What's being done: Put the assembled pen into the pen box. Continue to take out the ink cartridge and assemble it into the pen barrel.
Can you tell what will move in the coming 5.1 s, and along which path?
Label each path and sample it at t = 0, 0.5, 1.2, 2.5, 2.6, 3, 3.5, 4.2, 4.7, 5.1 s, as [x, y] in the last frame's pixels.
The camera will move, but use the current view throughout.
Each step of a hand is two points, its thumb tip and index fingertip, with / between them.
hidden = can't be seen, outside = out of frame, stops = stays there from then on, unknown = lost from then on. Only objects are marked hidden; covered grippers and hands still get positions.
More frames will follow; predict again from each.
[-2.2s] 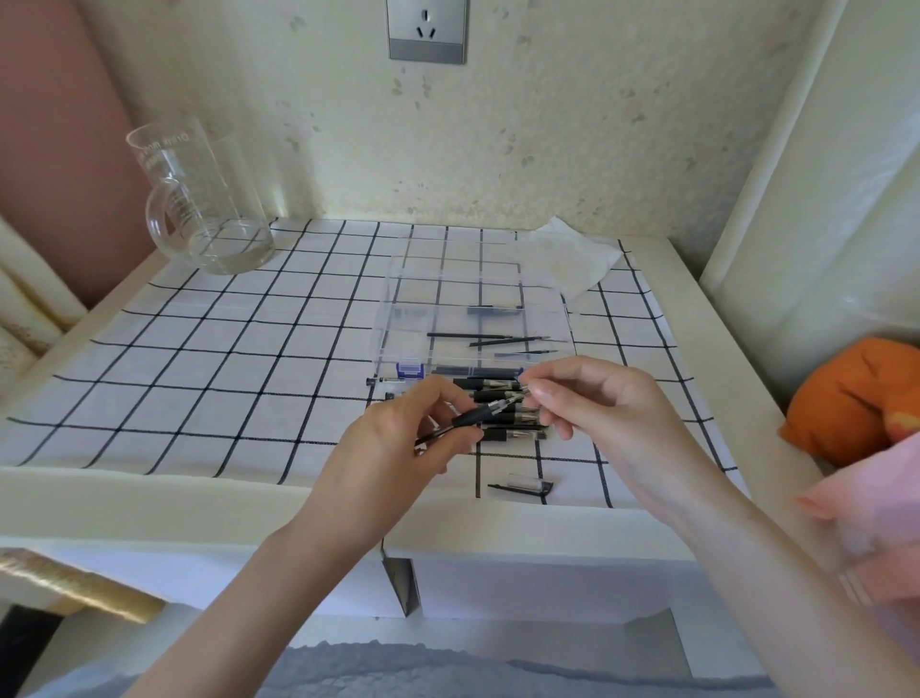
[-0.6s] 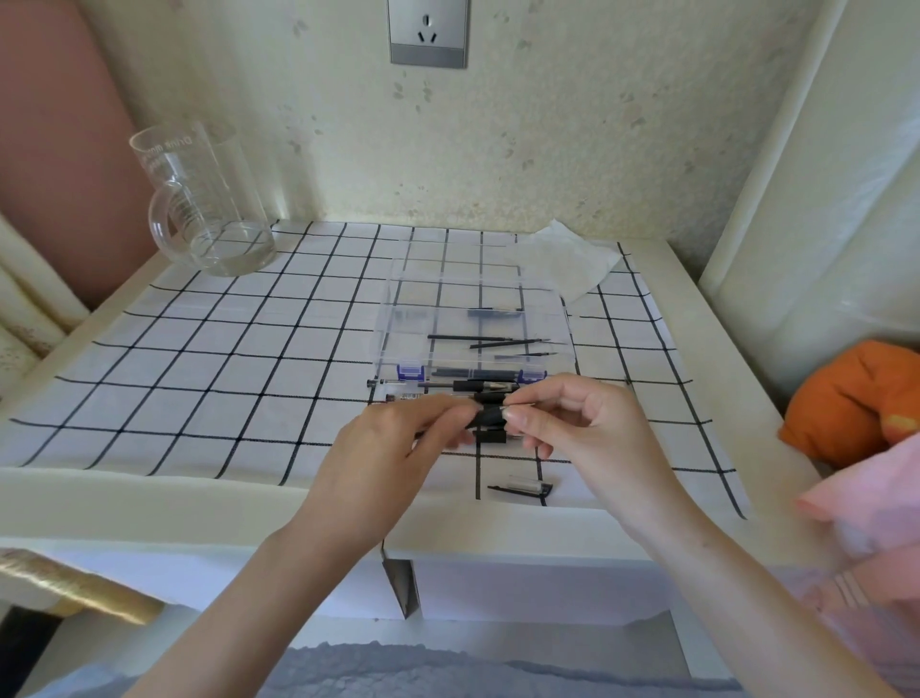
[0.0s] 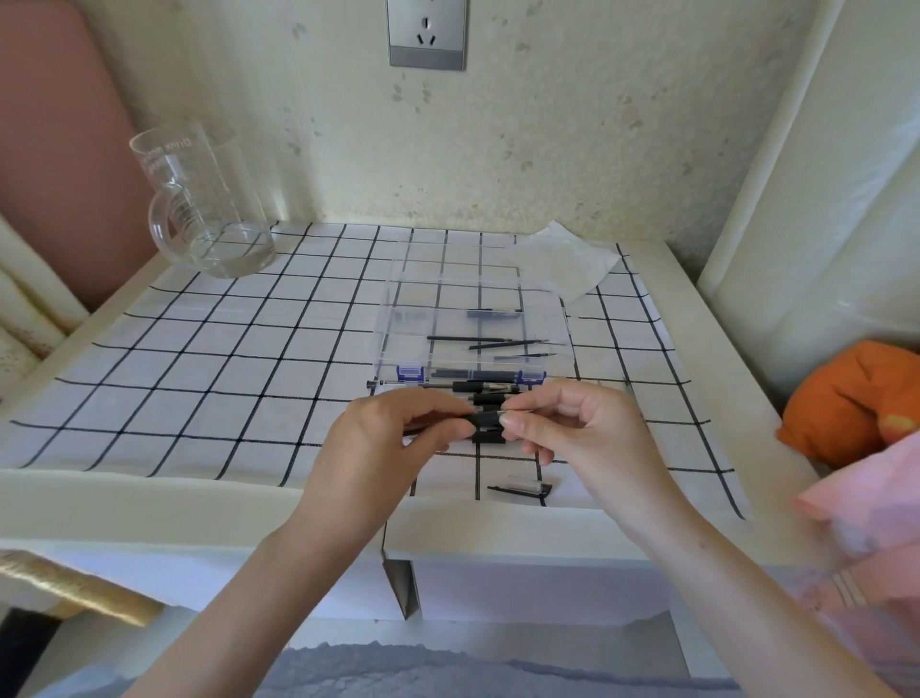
black gel pen: [474, 420] [465, 421] [465, 419] [487, 280] [484, 289] [482, 304] [460, 301] stops
black gel pen: [486, 438] [486, 438] [486, 438] [486, 438] [486, 438] [486, 438] [475, 427] [482, 423] [478, 429] [470, 426]
clear pen cap with black clip: [520, 489] [514, 485] [532, 406] [519, 284] [513, 293] [507, 306] [506, 305] hidden hidden hidden
left hand: [470, 424]/[483, 416] [473, 431]/[480, 415] [473, 428]/[476, 412] [477, 283]/[486, 274] [475, 291]/[482, 283] [478, 292]/[487, 291] [471, 442]/[481, 423] [504, 433]/[509, 417] [508, 432]/[512, 431] [512, 431]/[512, 418]
right hand: [504, 420]/[502, 412] [514, 491]/[517, 481] [533, 406]/[525, 399] [536, 410]/[520, 413] [540, 408]/[524, 411] [545, 405]/[526, 407] [534, 431]/[519, 422] [511, 437]/[506, 427] [513, 442]/[511, 432] [517, 440]/[518, 429]

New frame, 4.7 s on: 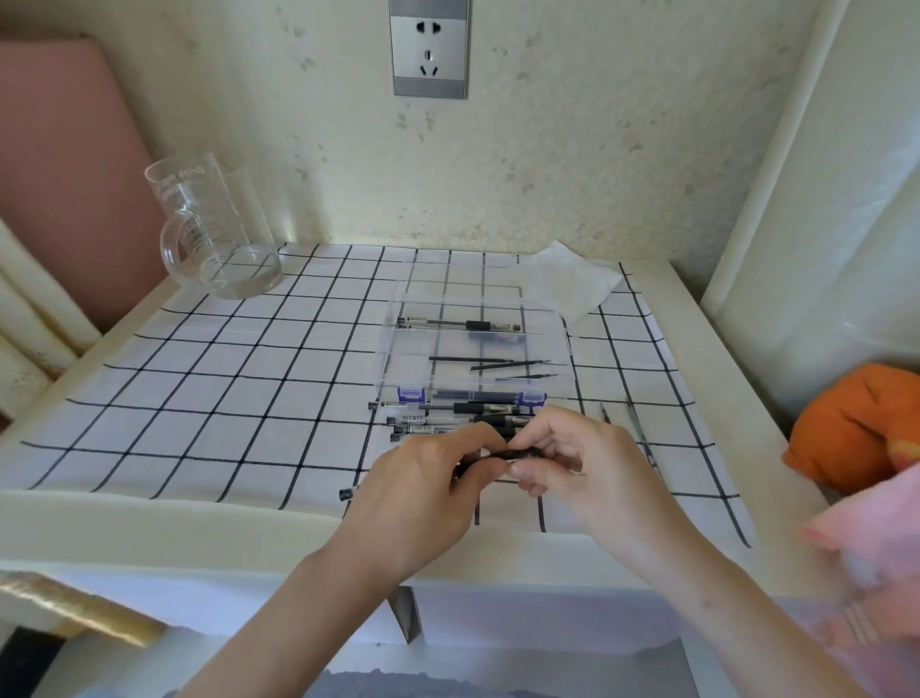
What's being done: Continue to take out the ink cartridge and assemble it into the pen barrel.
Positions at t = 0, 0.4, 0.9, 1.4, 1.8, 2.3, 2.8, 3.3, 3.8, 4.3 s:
clear pen cap with black clip: [520, 453] [519, 447] [519, 476] [529, 503] stops
silver pen tip cone: hidden hidden [499, 449] [502, 456] [507, 447] [513, 450] [517, 451] [520, 441] [512, 441] [514, 464]
left hand: [506, 456]/[511, 456] [510, 457]/[511, 443] [482, 466]/[476, 448] [493, 463]/[493, 451] [494, 454]/[488, 439] [490, 469]/[486, 450] [492, 465]/[489, 455] [483, 456]/[483, 450] [483, 453]/[480, 444] [489, 451]/[486, 447]
right hand: [512, 467]/[509, 457] [516, 465]/[516, 454] [509, 481]/[501, 457] [503, 459]/[498, 456] [507, 458]/[506, 445] [512, 436]/[511, 449] [506, 462]/[509, 445] [521, 448]/[522, 434] [502, 464]/[498, 447] [518, 443]/[505, 433]

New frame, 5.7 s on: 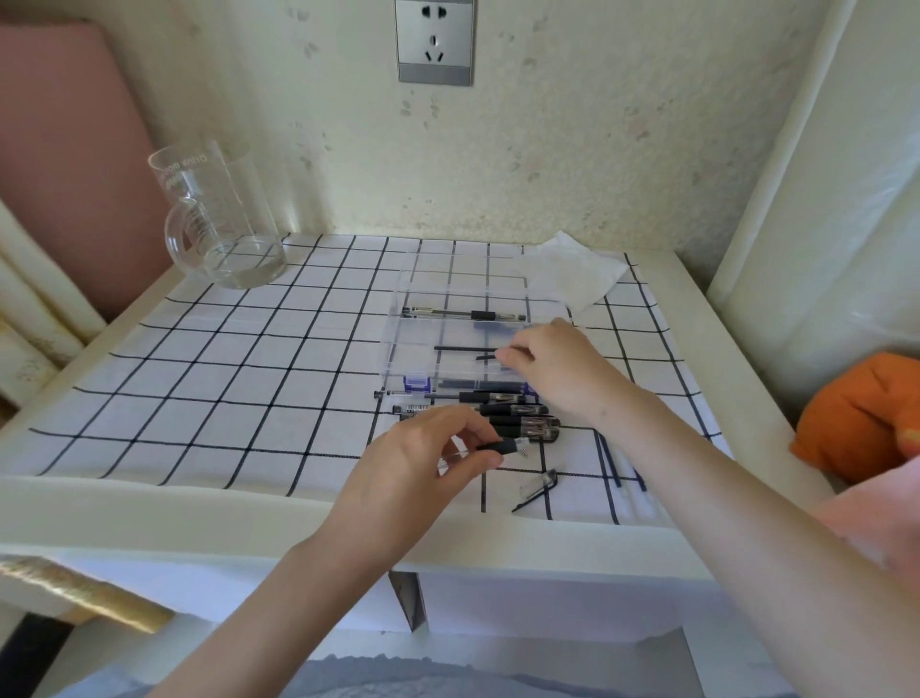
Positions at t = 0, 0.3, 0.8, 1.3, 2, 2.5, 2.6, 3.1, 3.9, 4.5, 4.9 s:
black gel pen: [474, 450] [476, 449] [472, 445] [468, 425] [467, 430] stops
black ink cartridge: [487, 355] [486, 356] [488, 351] [563, 370] [571, 379] [515, 409] [514, 411] stops
left hand: [501, 457]/[499, 446] [504, 456]/[502, 442] [501, 450]/[499, 441] [481, 427]/[493, 413] [485, 435]/[494, 423] stops
right hand: [500, 344]/[524, 379] [492, 346]/[523, 383] [504, 350]/[499, 341] [616, 334]/[589, 348] [621, 340]/[598, 357] [517, 441]/[517, 438] [518, 443]/[526, 439] [526, 427]/[530, 430] [535, 459]/[528, 453] [540, 449]/[529, 451] [537, 413]/[518, 390]

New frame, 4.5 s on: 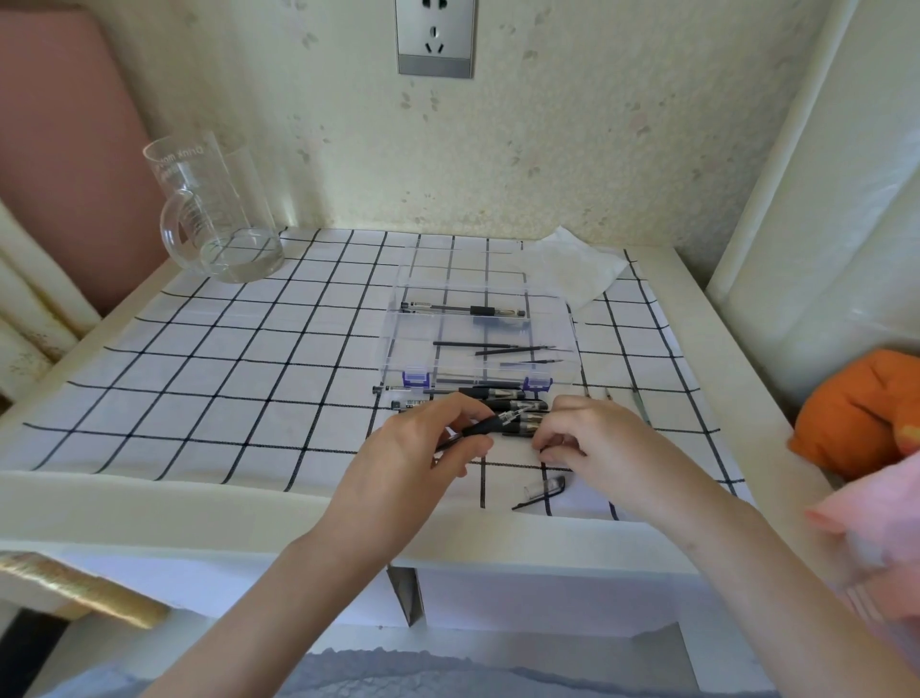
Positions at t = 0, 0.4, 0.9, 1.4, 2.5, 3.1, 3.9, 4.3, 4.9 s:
black gel pen: [466, 432] [466, 429] [463, 428] [470, 434] [487, 414] [480, 420] [470, 411] [469, 414] [473, 423]
clear pen cap with black clip: [540, 492] [540, 492] [540, 492] [540, 492] [540, 492] [540, 492] [539, 492] [554, 437] [530, 413]
silver pen tip cone: hidden hidden [540, 387] [511, 417] [504, 412] [513, 405] [516, 400] [517, 402] hidden
left hand: [489, 437]/[495, 418] [488, 436]/[494, 419] [484, 435]/[493, 419] [492, 441]/[501, 420] [491, 414]/[493, 407] [481, 428]/[484, 427] [470, 419]/[476, 412] [473, 423]/[476, 413] [481, 431]/[484, 421]
right hand: [539, 445]/[529, 447] [537, 408]/[518, 385] [546, 392]/[537, 383] [517, 420]/[506, 412] [511, 408]/[503, 409] [517, 403]/[510, 406] [530, 481]/[527, 458] [542, 445]/[550, 432] [532, 419]/[522, 407]

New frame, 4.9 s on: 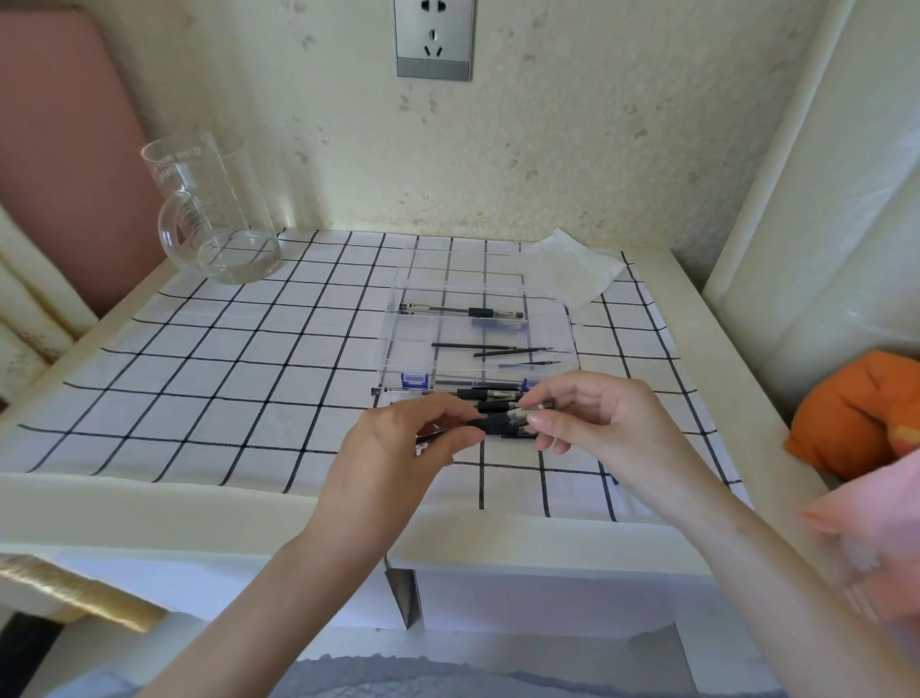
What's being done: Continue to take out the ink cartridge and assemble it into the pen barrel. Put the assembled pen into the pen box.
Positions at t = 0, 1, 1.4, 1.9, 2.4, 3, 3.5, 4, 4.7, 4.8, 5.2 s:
black gel pen: [471, 425] [475, 284] [478, 310] [461, 312] stops
black gel pen: hidden [479, 424] [479, 424] [479, 424] [491, 438] [482, 443] [466, 448] [449, 434] [463, 435] [462, 435] [459, 425]
clear pen cap with black clip: [529, 414] [510, 283] [507, 304] hidden hidden hidden hidden hidden hidden hidden hidden
clear pen cap with black clip: hidden [535, 429] [535, 429] [535, 429] [525, 441] [514, 435] [513, 434] [519, 474] stops
silver pen tip cone: hidden hidden hidden hidden hidden hidden hidden [497, 432] [514, 425] stops
left hand: [480, 432]/[483, 422] [470, 289]/[475, 278] [474, 288]/[483, 288] [458, 453]/[471, 436] [478, 450]/[477, 433] [521, 444]/[513, 434] [519, 450]/[501, 415] [486, 439]/[476, 425] [493, 451]/[482, 418] [490, 444]/[477, 434] [489, 437]/[473, 424]
right hand: [530, 420]/[521, 408] [546, 401]/[537, 404] [556, 398]/[546, 407] [554, 419]/[541, 420] [532, 441]/[530, 434] [520, 430]/[516, 437] [530, 430]/[526, 436] [502, 443]/[496, 415] [509, 436]/[506, 426] stops

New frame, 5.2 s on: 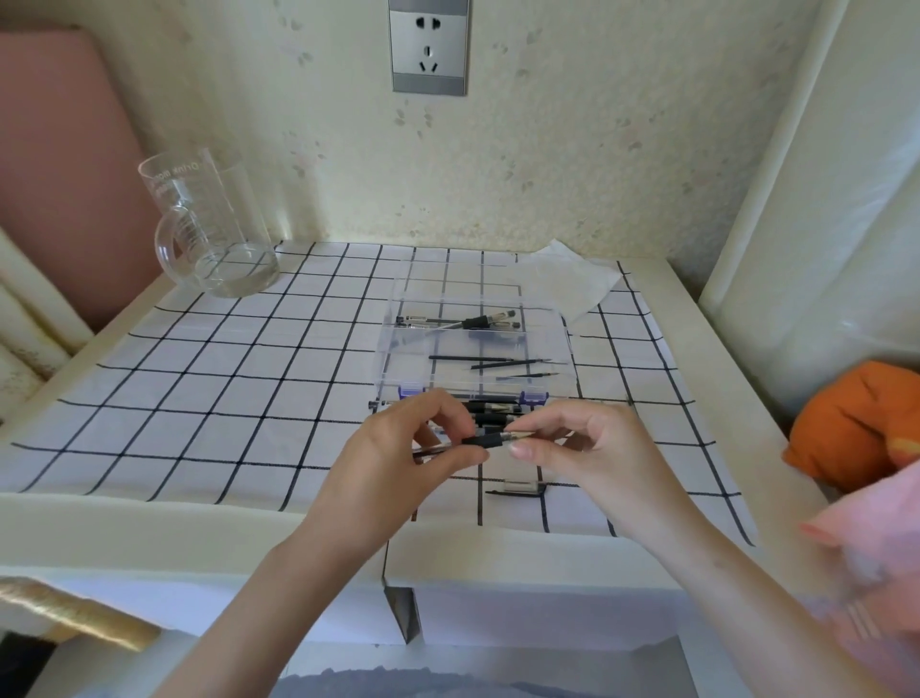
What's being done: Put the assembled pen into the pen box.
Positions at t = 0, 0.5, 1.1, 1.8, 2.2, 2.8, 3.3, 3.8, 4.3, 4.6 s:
black ink cartridge: hidden hidden hidden [513, 428] [530, 405] [616, 444] [607, 453] stops
black ink cartridge: [506, 364] [506, 364] [506, 364] [506, 364] [506, 364] [506, 364] [506, 364] [500, 372] [491, 333] [512, 399]
left hand: [486, 453]/[471, 440] [486, 447]/[478, 430] [476, 451]/[472, 437] [480, 448]/[478, 440] [486, 447]/[481, 437] [484, 452]/[482, 442] [486, 449]/[483, 437] [486, 448]/[483, 438] [475, 444]/[473, 435] [466, 439]/[464, 430]
right hand: [506, 448]/[505, 435] [513, 427]/[506, 410] [530, 432]/[527, 421] [508, 445]/[503, 432] [563, 379]/[542, 384] [598, 389]/[603, 403] [523, 345]/[503, 343] [527, 351]/[517, 356] [514, 354]/[502, 335] [537, 405]/[504, 399]

